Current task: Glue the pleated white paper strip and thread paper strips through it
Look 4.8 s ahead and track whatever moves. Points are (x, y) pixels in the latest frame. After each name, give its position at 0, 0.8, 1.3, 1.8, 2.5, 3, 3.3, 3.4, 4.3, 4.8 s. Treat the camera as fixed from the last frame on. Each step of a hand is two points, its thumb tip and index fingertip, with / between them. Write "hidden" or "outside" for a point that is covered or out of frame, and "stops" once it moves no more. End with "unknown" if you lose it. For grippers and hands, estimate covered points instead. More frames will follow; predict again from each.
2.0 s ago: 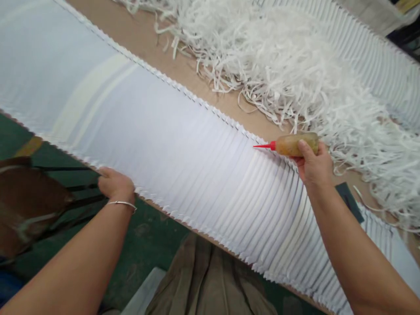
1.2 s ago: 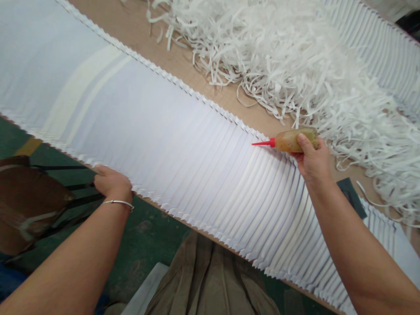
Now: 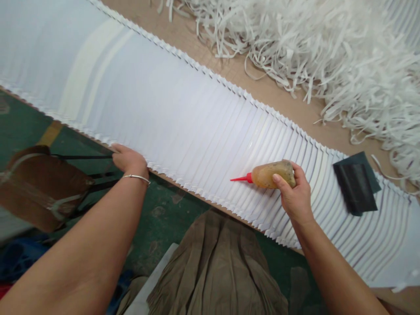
amber glue squeeze bottle with red nozzle: hidden (314, 144) (301, 107) (291, 127) (262, 180) (273, 181) (305, 119) (300, 111) (278, 137) (257, 175)

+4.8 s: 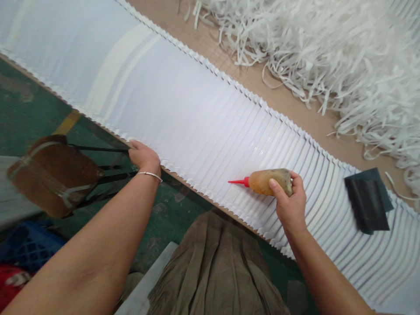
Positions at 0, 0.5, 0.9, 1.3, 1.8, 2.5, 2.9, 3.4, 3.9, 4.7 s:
amber glue squeeze bottle with red nozzle: (268, 182) (279, 185) (312, 116) (302, 112) (287, 138) (251, 187) (298, 145) (297, 103) (282, 129) (245, 184)
right hand: (270, 182)/(282, 174) (268, 196)/(300, 177) (324, 105)/(327, 111) (311, 100)/(317, 107) (295, 130)/(302, 133) (251, 190)/(266, 177) (292, 151)/(321, 138) (305, 93)/(315, 99) (289, 120)/(297, 122) (243, 189)/(260, 173)

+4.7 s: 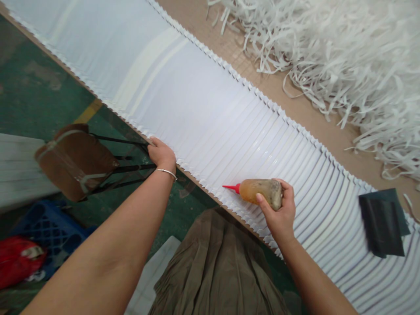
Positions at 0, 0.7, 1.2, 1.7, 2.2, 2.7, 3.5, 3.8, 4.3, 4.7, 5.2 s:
amber glue squeeze bottle with red nozzle: (259, 192) (317, 114) (303, 125) (276, 161) (251, 186) (315, 116) (297, 121) (278, 147) (246, 176) (270, 160) (303, 105)
right hand: (257, 196)/(274, 182) (328, 104)/(333, 109) (313, 114)/(319, 119) (280, 160)/(292, 155) (249, 190)/(266, 176) (328, 106)/(335, 110) (305, 111)/(313, 115) (283, 141)/(294, 140) (245, 177)/(261, 167) (260, 171)/(292, 148) (312, 92)/(322, 98)

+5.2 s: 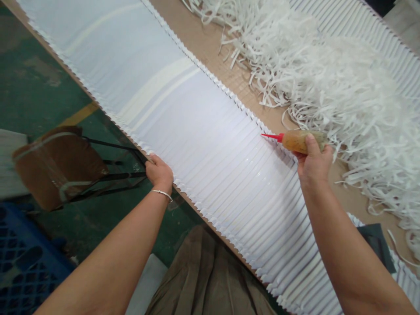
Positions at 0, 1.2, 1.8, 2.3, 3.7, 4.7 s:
amber glue squeeze bottle with red nozzle: (301, 143) (249, 190) (246, 203) (295, 166) (258, 170) (291, 140)
left hand: (150, 156)/(160, 161) (151, 157)/(160, 161) (152, 156)/(160, 161) (111, 128)/(126, 134) (116, 121)/(125, 127) (117, 121)/(125, 128)
right hand: (309, 134)/(317, 139) (250, 190)/(266, 182) (236, 215)/(265, 196) (309, 162)/(310, 166) (263, 165)/(274, 168) (300, 134)/(306, 139)

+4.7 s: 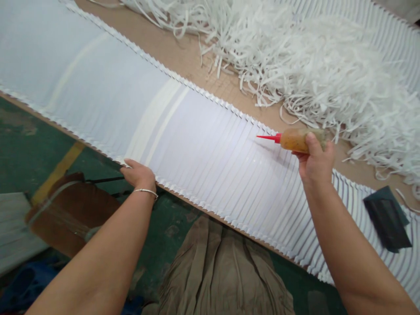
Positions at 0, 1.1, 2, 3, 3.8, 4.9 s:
amber glue squeeze bottle with red nozzle: (301, 140) (270, 170) (294, 155) (272, 152) (242, 199) (272, 127)
right hand: (311, 135)/(315, 135) (274, 169)/(285, 163) (292, 158)/(313, 149) (276, 146)/(286, 144) (238, 208)/(255, 188) (277, 119)/(287, 121)

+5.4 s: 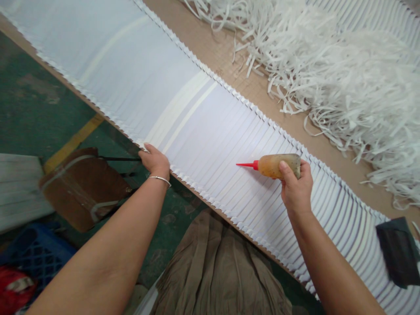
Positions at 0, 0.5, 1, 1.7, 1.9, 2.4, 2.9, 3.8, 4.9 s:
amber glue squeeze bottle with red nozzle: (277, 166) (248, 197) (306, 139) (291, 137) (281, 150) (255, 183) (258, 182) (270, 164) (285, 133)
right hand: (282, 164)/(292, 161) (247, 200)/(263, 187) (315, 135)/(328, 134) (299, 129)/(307, 131) (287, 145)/(296, 144) (256, 183)/(270, 175) (256, 186)/(274, 173) (273, 162)/(280, 158) (291, 125)/(298, 127)

